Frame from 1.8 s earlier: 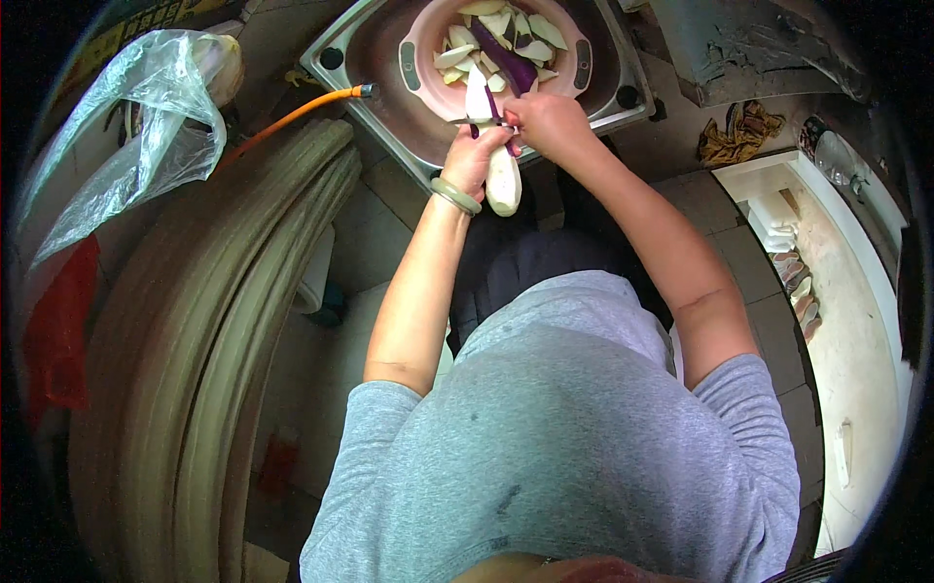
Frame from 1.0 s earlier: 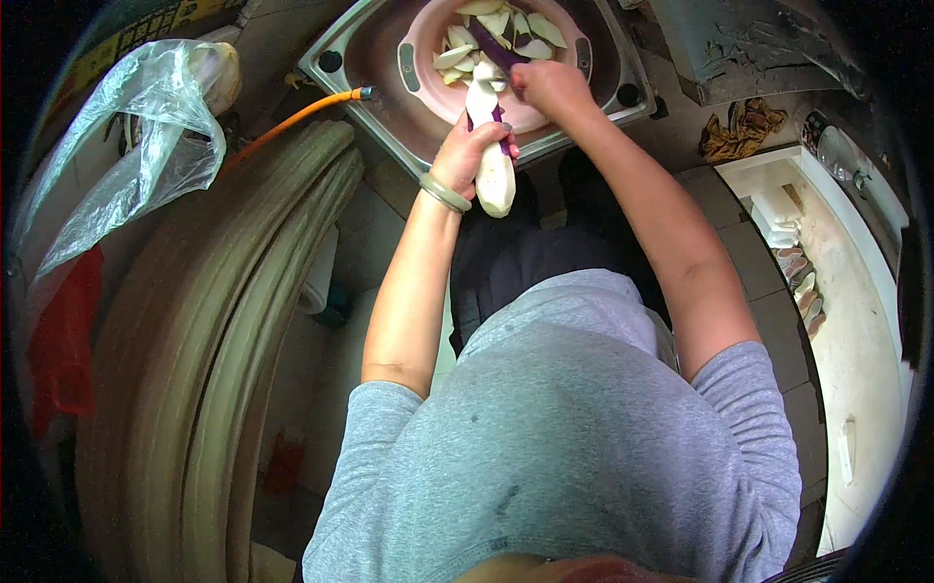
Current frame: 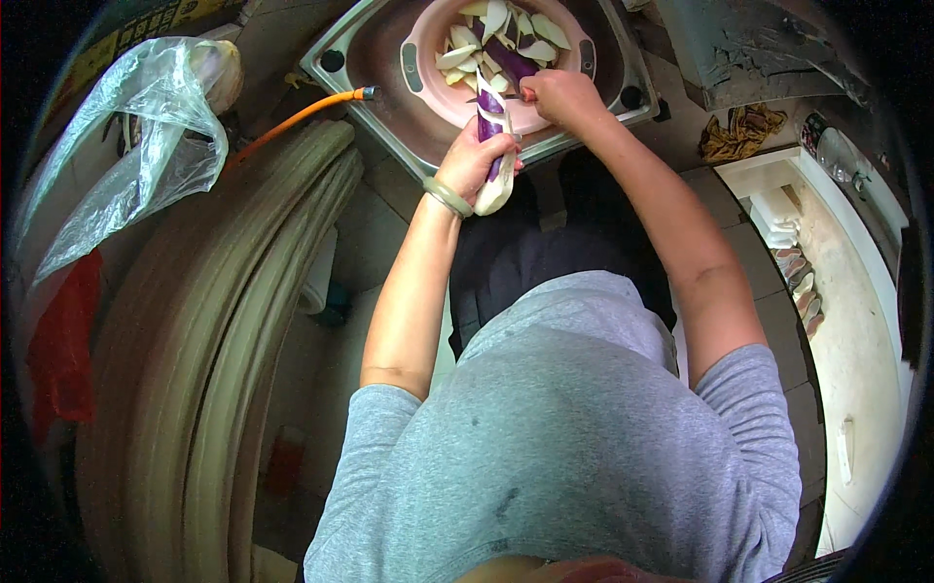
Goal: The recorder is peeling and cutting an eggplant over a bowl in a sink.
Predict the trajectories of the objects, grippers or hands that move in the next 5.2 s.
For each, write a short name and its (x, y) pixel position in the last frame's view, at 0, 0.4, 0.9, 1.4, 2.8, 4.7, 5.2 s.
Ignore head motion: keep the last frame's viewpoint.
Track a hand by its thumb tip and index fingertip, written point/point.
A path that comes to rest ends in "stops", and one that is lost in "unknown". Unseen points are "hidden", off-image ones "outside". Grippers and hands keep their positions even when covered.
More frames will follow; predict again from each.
partly peeled eggplant piece with rounded end: (493, 143) (494, 142) (485, 139) (490, 141) (503, 133) (492, 120) (503, 126)
small knife with red handle: (506, 98) (525, 75) (496, 124) (505, 109) (517, 91) (489, 128) (527, 73)
left hand: (514, 141)/(509, 126) (512, 132)/(504, 117) (499, 138)/(505, 127) (506, 144)/(512, 133) (521, 144)/(515, 128) (523, 135)/(519, 126) (498, 116)/(508, 121)
right hand: (530, 97)/(526, 96) (545, 83)/(540, 80) (523, 130)/(527, 125) (526, 109)/(524, 107) (536, 94)/(535, 92) (526, 119)/(526, 114) (552, 80)/(558, 82)

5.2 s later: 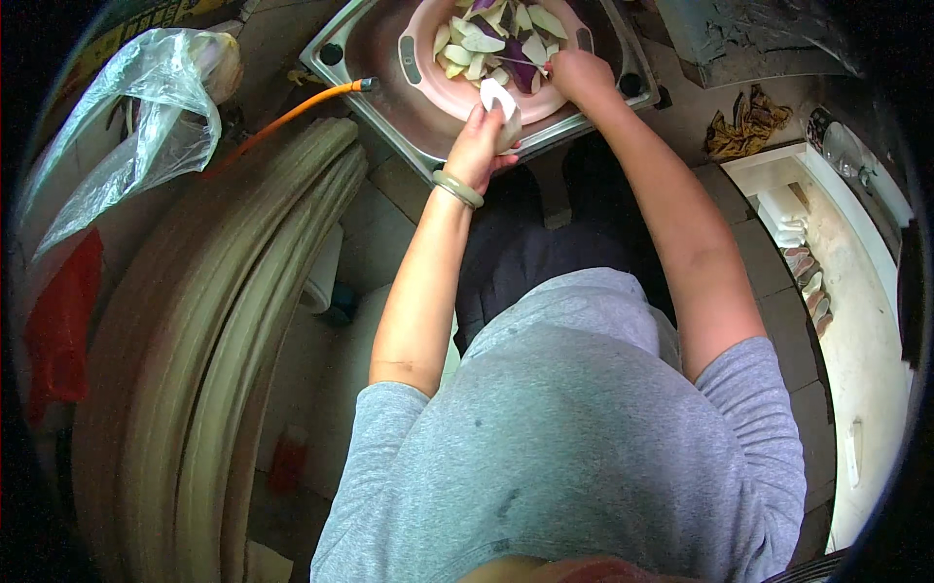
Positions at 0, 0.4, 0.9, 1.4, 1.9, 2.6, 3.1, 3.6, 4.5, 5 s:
partly peeled eggplant piece with rounded end: (501, 114) (477, 108) (489, 118) (489, 104) (492, 99) (487, 100) (472, 91) stops
small knife with red handle: (525, 64) (487, 118) (507, 83) (499, 107) (492, 107) (527, 73) (485, 100) (496, 93) (496, 104) (495, 110)
left hand: (495, 103)/(506, 110) (446, 102)/(489, 106) (464, 103)/(499, 107) (507, 124)/(499, 106) (504, 119)/(502, 115) (467, 97)/(490, 97) (446, 87)/(472, 74) (473, 82)/(487, 77) (467, 93)/(486, 80) (427, 81)/(466, 74)
right hand: (551, 70)/(557, 72) (520, 118)/(523, 116) (532, 89)/(530, 88) (535, 100)/(534, 100) (527, 95)/(528, 96) (545, 84)/(541, 83) (515, 106)/(515, 104) (505, 100)/(507, 101) (506, 110)/(506, 109) (501, 125)/(500, 125)

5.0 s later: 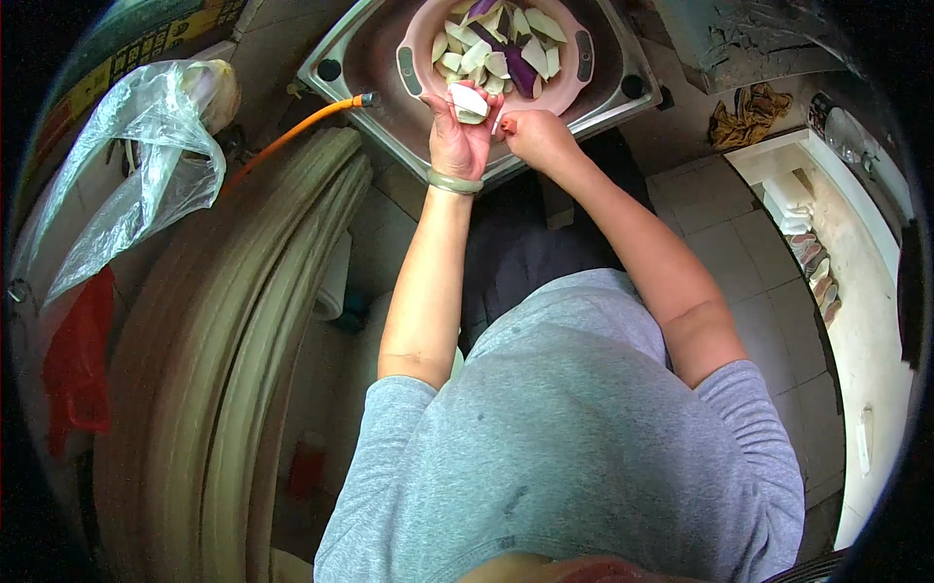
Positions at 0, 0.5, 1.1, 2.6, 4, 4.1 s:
small knife with red handle: (498, 118) (489, 119) hidden (532, 70) (504, 104) (504, 103)
long purple eggplant piece: (515, 64) (515, 64) (506, 50) (444, 157) (474, 181) (475, 178)
left hand: (428, 95)/(466, 85) (487, 107)/(476, 86) (471, 108)/(457, 94) (428, 130)/(474, 120) (502, 142)/(487, 120) (503, 142)/(489, 119)
right hand: (504, 134)/(503, 133) (498, 130)/(497, 127) (508, 71)/(524, 55) (540, 85)/(513, 61) (514, 102)/(516, 101) (511, 100)/(513, 100)

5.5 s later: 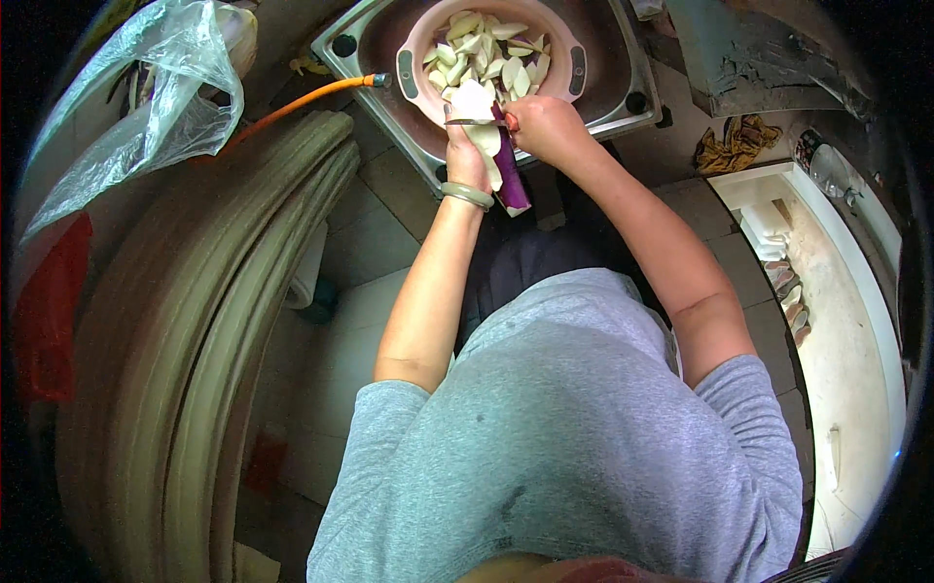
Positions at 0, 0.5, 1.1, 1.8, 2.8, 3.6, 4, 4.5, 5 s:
small knife with red handle: (487, 121) (484, 124) (498, 107) hidden outside (500, 121) (519, 101) (557, 82) (508, 121)
long purple eggplant piece: (489, 144) (487, 146) (495, 151) (477, 166) (454, 156) (493, 160) (498, 160) (500, 154) (502, 151)
left hand: (444, 107)/(485, 101) (439, 108)/(480, 99) (455, 107)/(505, 115) (465, 143)/(484, 143) (457, 147)/(452, 112) (497, 147)/(512, 127) (509, 148)/(515, 125) (507, 141)/(503, 107) (521, 144)/(509, 116)
right hand: (513, 121)/(511, 119) (506, 121)/(508, 117) (510, 106)/(511, 105) (510, 36)/(507, 35) (462, 35)/(432, 9) (528, 104)/(531, 104) (530, 93)/(529, 92) (570, 84)/(564, 79) (533, 123)/(537, 123)

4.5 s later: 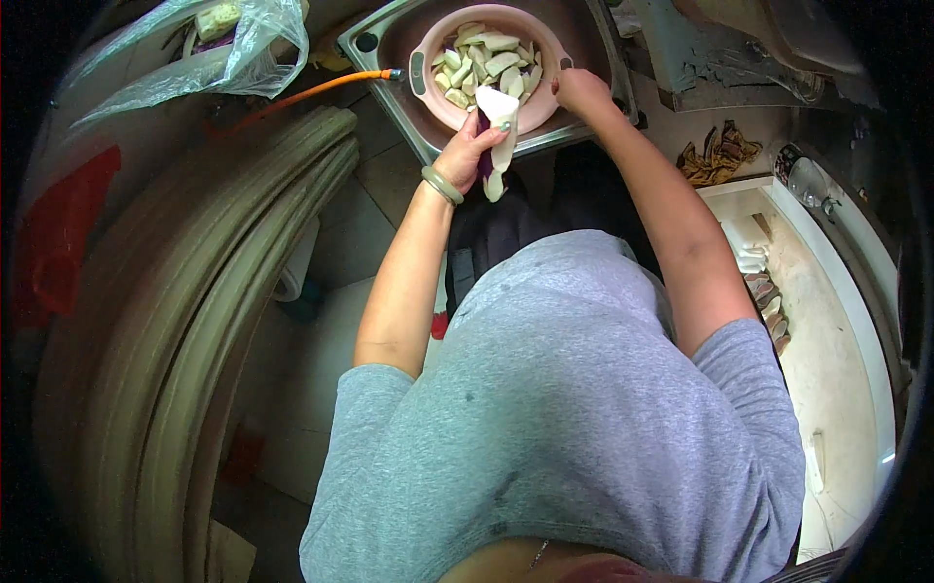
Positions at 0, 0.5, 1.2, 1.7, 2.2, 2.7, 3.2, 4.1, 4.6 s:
small knife with red handle: (549, 87) (505, 115) (520, 104) (536, 93) (501, 115) (511, 113) (526, 93) (521, 116) (527, 107)
long purple eggplant piece: (496, 141) (498, 139) (505, 146) (509, 154) (498, 141) (500, 144) (507, 145) (506, 146) (515, 150)
left hand: (503, 129)/(501, 103) (515, 132)/(506, 110) (518, 144)/(523, 124) (521, 144)/(530, 125) (520, 138)/(513, 132) (524, 144)/(515, 133) (526, 139)/(519, 123) (517, 147)/(520, 128) (529, 153)/(533, 136)
right hand: (560, 89)/(555, 86) (527, 117)/(530, 118) (525, 103)/(523, 104) (556, 102)/(554, 100) (532, 108)/(529, 108) (531, 107)/(529, 107) (550, 96)/(550, 97) (535, 117)/(536, 117) (532, 109)/(528, 106)

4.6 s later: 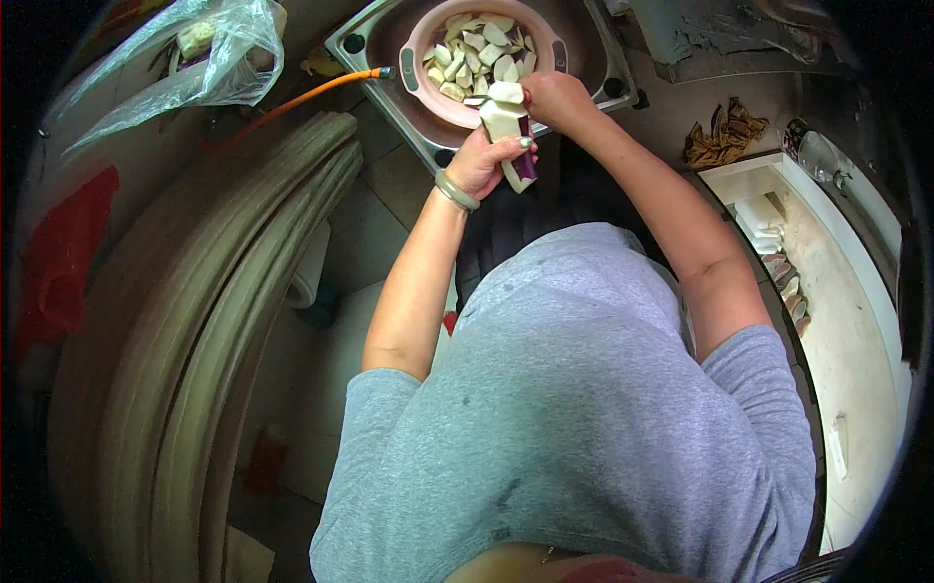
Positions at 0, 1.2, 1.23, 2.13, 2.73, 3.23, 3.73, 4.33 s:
small knife with red handle: (520, 96) (522, 90) (523, 90) (500, 109) (542, 90) (511, 101) (537, 83) (486, 115)
long purple eggplant piece: (509, 140) (506, 117) (505, 118) (491, 124) (502, 128) (497, 114) (499, 121) (486, 122)
left hand: (524, 142)/(527, 125) (531, 133)/(514, 125) (529, 131)/(512, 123) (448, 110)/(497, 111) (478, 102)/(505, 105) (521, 131)/(516, 128) (513, 120)/(516, 124) (466, 115)/(497, 113)
right hand: (525, 97)/(521, 95) (535, 95)/(531, 93) (541, 93)/(537, 92) (520, 109)/(523, 109) (557, 99)/(555, 99) (524, 96)/(533, 96) (557, 90)/(554, 89) (514, 116)/(517, 115)

